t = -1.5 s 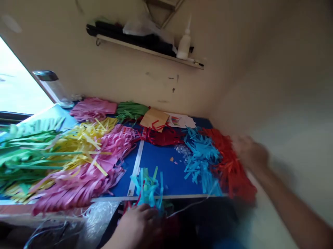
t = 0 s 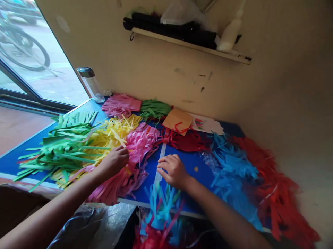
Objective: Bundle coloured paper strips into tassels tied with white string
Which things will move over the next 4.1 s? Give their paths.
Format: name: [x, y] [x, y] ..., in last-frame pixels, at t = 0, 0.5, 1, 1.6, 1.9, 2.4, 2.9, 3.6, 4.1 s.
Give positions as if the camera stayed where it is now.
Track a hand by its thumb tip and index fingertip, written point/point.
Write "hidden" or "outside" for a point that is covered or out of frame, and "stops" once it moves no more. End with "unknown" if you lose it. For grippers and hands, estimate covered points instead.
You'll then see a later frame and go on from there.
pink fringed paper sheet: [127, 159] [121, 156] [130, 98] [180, 158] [201, 169] [201, 172] [194, 170] [196, 166] [197, 165]
left hand: [130, 159]/[127, 165] [122, 151]/[119, 150] [143, 110]/[142, 109] [157, 165]/[162, 155] [166, 172]/[179, 167] [181, 167]/[188, 165] [182, 192]/[193, 179] [183, 162]/[178, 166] [183, 161]/[177, 166]
right hand: [157, 168]/[158, 168] [125, 176]/[129, 168] [133, 178]/[133, 169] [159, 179]/[162, 171] [226, 158]/[215, 153] [195, 173]/[188, 164] [191, 184]/[185, 178] [196, 169]/[197, 172] [196, 167]/[200, 173]

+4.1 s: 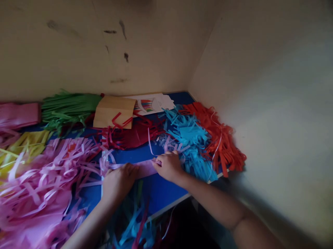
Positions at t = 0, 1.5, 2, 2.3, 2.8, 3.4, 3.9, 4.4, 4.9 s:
pink fringed paper sheet: [145, 168] [144, 164] [143, 165] [140, 165] [139, 166] [141, 169] [140, 170] [139, 170] [137, 171]
left hand: [135, 166]/[131, 173] [136, 169]/[136, 169] [135, 165]/[131, 171] [132, 168]/[140, 169] [132, 170]/[138, 170] [129, 174]/[127, 177] [127, 175]/[139, 173] [126, 174]/[132, 175] [121, 179]/[129, 175]
right hand: [153, 162]/[159, 166] [150, 160]/[154, 160] [151, 159]/[154, 158] [148, 167]/[150, 164] [144, 167]/[146, 166] [152, 160]/[154, 161] [147, 168]/[148, 167] stops

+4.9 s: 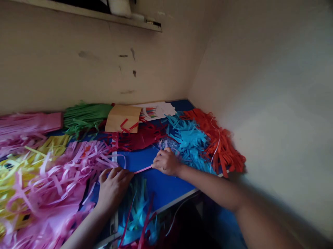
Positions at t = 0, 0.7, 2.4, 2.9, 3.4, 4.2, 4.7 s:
pink fringed paper sheet: [143, 170] [146, 170] outside [162, 247] outside outside outside
white string: [174, 216] [174, 216] [174, 216] [174, 216] [174, 216] [164, 219] [157, 220]
left hand: [129, 177]/[135, 174] [134, 174]/[144, 172] [158, 239]/[163, 238] unknown
right hand: [151, 166]/[152, 168] [153, 166]/[153, 168] outside/[172, 244] outside [152, 151]/[149, 151] [140, 220]/[145, 215] [143, 215]/[143, 210]

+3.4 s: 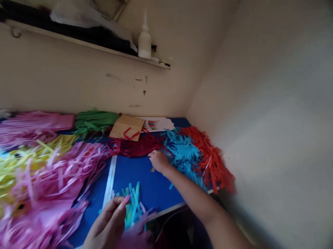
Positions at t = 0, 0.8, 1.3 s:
pink fringed paper sheet: [144, 234] [130, 247] [134, 247]
white string: [166, 221] [154, 224] [145, 226]
right hand: [150, 159]/[147, 159] [134, 213]/[139, 210] [137, 211]/[138, 206]

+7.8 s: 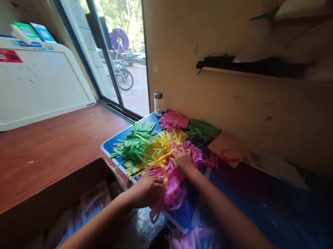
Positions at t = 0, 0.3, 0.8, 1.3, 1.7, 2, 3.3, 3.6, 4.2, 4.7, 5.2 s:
yellow fringed paper sheet: [161, 147] [161, 147] [161, 147] [162, 141] [161, 142] [156, 145] [161, 151] [162, 147] [165, 146] [167, 145] [231, 112]
left hand: [164, 190]/[165, 191] [162, 154]/[162, 155] [153, 152]/[148, 159] [154, 140]/[151, 143] [152, 144]/[149, 146] [149, 146]/[146, 149] [163, 147]/[159, 145] [156, 139]/[153, 141] [157, 132]/[151, 131] [153, 130]/[150, 128] [219, 130]/[210, 123]
right hand: [170, 159]/[171, 156] [177, 158]/[178, 156] [177, 158]/[178, 156] [172, 159]/[172, 157] [164, 145]/[165, 145] [161, 149]/[164, 149] [171, 153]/[170, 153] [173, 152]/[173, 151] [170, 155]/[170, 154] [178, 168]/[179, 167] [209, 205]/[202, 188]

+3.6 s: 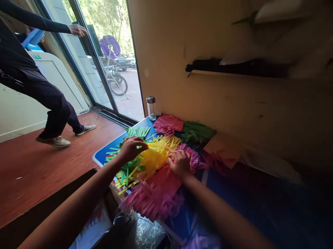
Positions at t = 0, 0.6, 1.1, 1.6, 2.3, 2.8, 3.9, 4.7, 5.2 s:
yellow fringed paper sheet: [152, 156] [155, 155] [157, 154] [206, 123] [262, 215] [264, 230] [245, 224] [250, 229] [248, 223]
left hand: [148, 146]/[146, 149] [149, 140]/[142, 139] [144, 138]/[141, 135] [207, 137]/[198, 129] [209, 201]/[221, 197] [226, 222]/[236, 221] [221, 207]/[217, 214] [229, 220]/[231, 226] [224, 215]/[227, 219]
right hand: [167, 158]/[167, 158] [164, 162]/[164, 161] [172, 176]/[173, 174] [204, 217]/[196, 198] [264, 207]/[253, 199] outside/[259, 236] [244, 219]/[244, 222] [250, 239]/[245, 224] [248, 238]/[242, 225]

